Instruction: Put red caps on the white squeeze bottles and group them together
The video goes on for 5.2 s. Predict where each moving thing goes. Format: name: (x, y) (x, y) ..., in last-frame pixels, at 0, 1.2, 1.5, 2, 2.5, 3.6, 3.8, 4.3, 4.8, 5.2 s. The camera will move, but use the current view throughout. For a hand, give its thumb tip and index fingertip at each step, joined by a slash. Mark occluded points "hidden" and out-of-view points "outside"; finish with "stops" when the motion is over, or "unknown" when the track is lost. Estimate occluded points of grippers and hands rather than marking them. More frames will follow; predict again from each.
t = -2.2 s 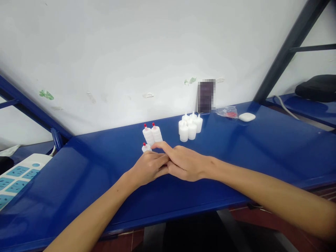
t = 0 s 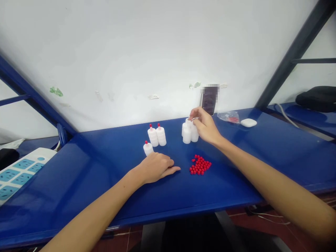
white squeeze bottle: (194, 133) (198, 137) (198, 139) (198, 141) (182, 149) (185, 160) (186, 159) (187, 147) (192, 147) (190, 148)
left hand: (180, 170)/(165, 172) (180, 168)/(165, 172) (180, 168)/(165, 171) (179, 163)/(165, 163) (179, 160)/(168, 162) (180, 170)/(182, 165) (180, 168)/(183, 162) (152, 138)/(153, 134) (141, 136)/(143, 138) (142, 137)/(146, 137)
right hand: (196, 121)/(191, 117) (197, 126)/(197, 130) (195, 131)/(192, 133) (191, 141)/(193, 146) (178, 156)/(184, 151) (175, 168)/(190, 162) (178, 166)/(192, 163) (176, 149)/(183, 152) (177, 153)/(187, 152) (181, 147)/(183, 151)

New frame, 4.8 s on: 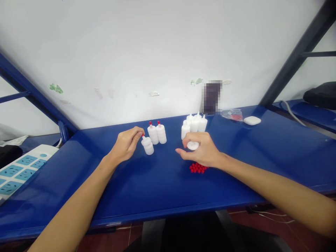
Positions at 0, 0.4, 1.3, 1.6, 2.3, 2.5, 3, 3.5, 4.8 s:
white squeeze bottle: (193, 145) (191, 146) (188, 149) (187, 150) (183, 157) (181, 158) (184, 150) (185, 154) hidden
small red cap: hidden hidden hidden hidden hidden hidden (172, 148) (177, 154) hidden
left hand: (140, 133)/(143, 136) (142, 134)/(146, 135) (144, 133)/(146, 133) (141, 132)/(144, 127) (173, 157)/(175, 156) (165, 154)/(170, 160) (170, 153)/(179, 146) (174, 157)/(182, 153) (148, 132)/(148, 133)
right hand: (178, 151)/(188, 150) (181, 145)/(184, 149) (179, 148)/(183, 153) (179, 150)/(183, 154) (175, 167)/(182, 160) (174, 168)/(175, 159) (175, 156)/(177, 153) (173, 159)/(185, 158) (188, 133)/(190, 146)

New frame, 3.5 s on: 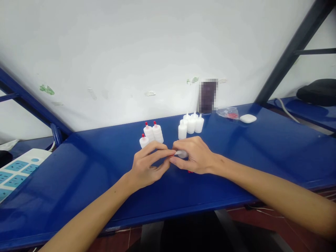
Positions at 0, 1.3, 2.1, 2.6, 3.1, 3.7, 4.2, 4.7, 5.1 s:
white squeeze bottle: (181, 154) hidden (205, 143) (203, 143) (186, 142) (195, 136) (184, 155) (184, 160) (174, 157)
left hand: (170, 158)/(178, 154) (143, 133)/(144, 134) (138, 133)/(140, 128) (180, 164)/(192, 157) (182, 166)/(187, 160) (178, 160)/(181, 158) (178, 160)/(180, 157) (176, 162)/(182, 161) (171, 156)/(168, 157)
right hand: (169, 160)/(182, 158) (184, 133)/(187, 146) (200, 136)/(200, 147) (195, 136)/(201, 148) (177, 134)/(182, 147) (185, 138)/(187, 143) (172, 163)/(185, 159) (173, 161)/(186, 163) (175, 151)/(184, 154)

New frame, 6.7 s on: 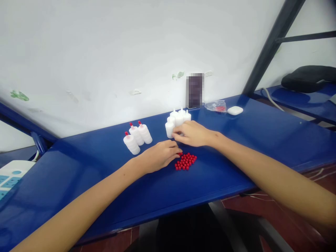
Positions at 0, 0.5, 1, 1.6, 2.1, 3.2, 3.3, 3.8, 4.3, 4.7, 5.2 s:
left hand: (179, 156)/(183, 154) (178, 157)/(180, 156) (163, 157)/(173, 156) (148, 156)/(157, 151) (151, 152)/(155, 150) (155, 159)/(160, 156) (155, 159)/(159, 156) (139, 143)/(143, 141) (145, 152)/(151, 144) (156, 164)/(160, 162) (157, 167)/(163, 166)
right hand: (175, 135)/(181, 140) (174, 137)/(181, 142) (168, 138)/(179, 144) (148, 158)/(159, 153) (148, 154)/(150, 148) (154, 159)/(146, 153) (155, 158)/(146, 153) (153, 143)/(150, 134) (152, 152)/(147, 137) (153, 169)/(135, 154) (149, 168)/(135, 156)

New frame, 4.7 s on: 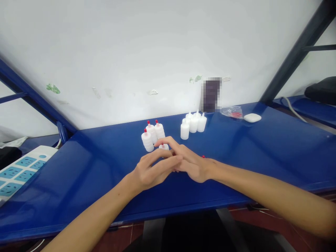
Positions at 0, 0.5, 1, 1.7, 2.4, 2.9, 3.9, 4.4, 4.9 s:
white squeeze bottle: (164, 148) (164, 148) (164, 148) (173, 150) (163, 150) (162, 146) stops
white squeeze bottle: (185, 130) (185, 130) (185, 130) (185, 130) (185, 130) (185, 130) (180, 141) (183, 145) (185, 139)
small red cap: hidden hidden hidden hidden hidden hidden hidden (191, 169) (182, 157)
left hand: (174, 161)/(182, 159) (176, 165)/(184, 163) (178, 163)/(185, 161) (166, 148)/(168, 143) (166, 143)/(167, 139) (182, 169)/(184, 168) (188, 166)/(191, 161) (190, 171)/(191, 168) (183, 159)/(182, 158)
right hand: (172, 165)/(155, 149) (169, 164)/(155, 151) (170, 162)/(157, 148) (172, 156)/(163, 133) (187, 117)/(183, 105) (188, 121)/(181, 113) (179, 134)/(176, 135) (177, 142)/(177, 143) (178, 143)/(177, 140)

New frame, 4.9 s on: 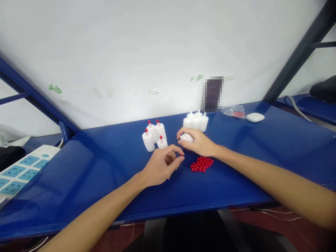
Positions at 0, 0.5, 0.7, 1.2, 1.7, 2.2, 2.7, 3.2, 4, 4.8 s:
white squeeze bottle: (162, 144) (162, 144) (162, 144) (162, 144) (162, 144) (162, 144) (157, 139) stops
white squeeze bottle: (186, 139) (186, 150) (188, 155) (177, 149) (193, 139) (189, 142) (171, 150) (186, 145) (190, 137) (187, 139)
small red cap: (183, 157) (183, 160) (183, 161) (168, 147) (158, 133) (156, 130) hidden hidden hidden hidden
left hand: (184, 159)/(183, 158) (177, 156)/(181, 154) (180, 163)/(185, 161) (169, 151)/(170, 148) (162, 136)/(159, 136) (156, 134)/(153, 122) unknown
right hand: (179, 143)/(178, 140) (182, 155)/(181, 153) (178, 164)/(186, 159) (175, 153)/(184, 154) (176, 146)/(189, 145) (181, 143)/(184, 147) (172, 152)/(166, 151) (182, 148)/(177, 148) (183, 131)/(184, 142) (178, 134)/(183, 144)

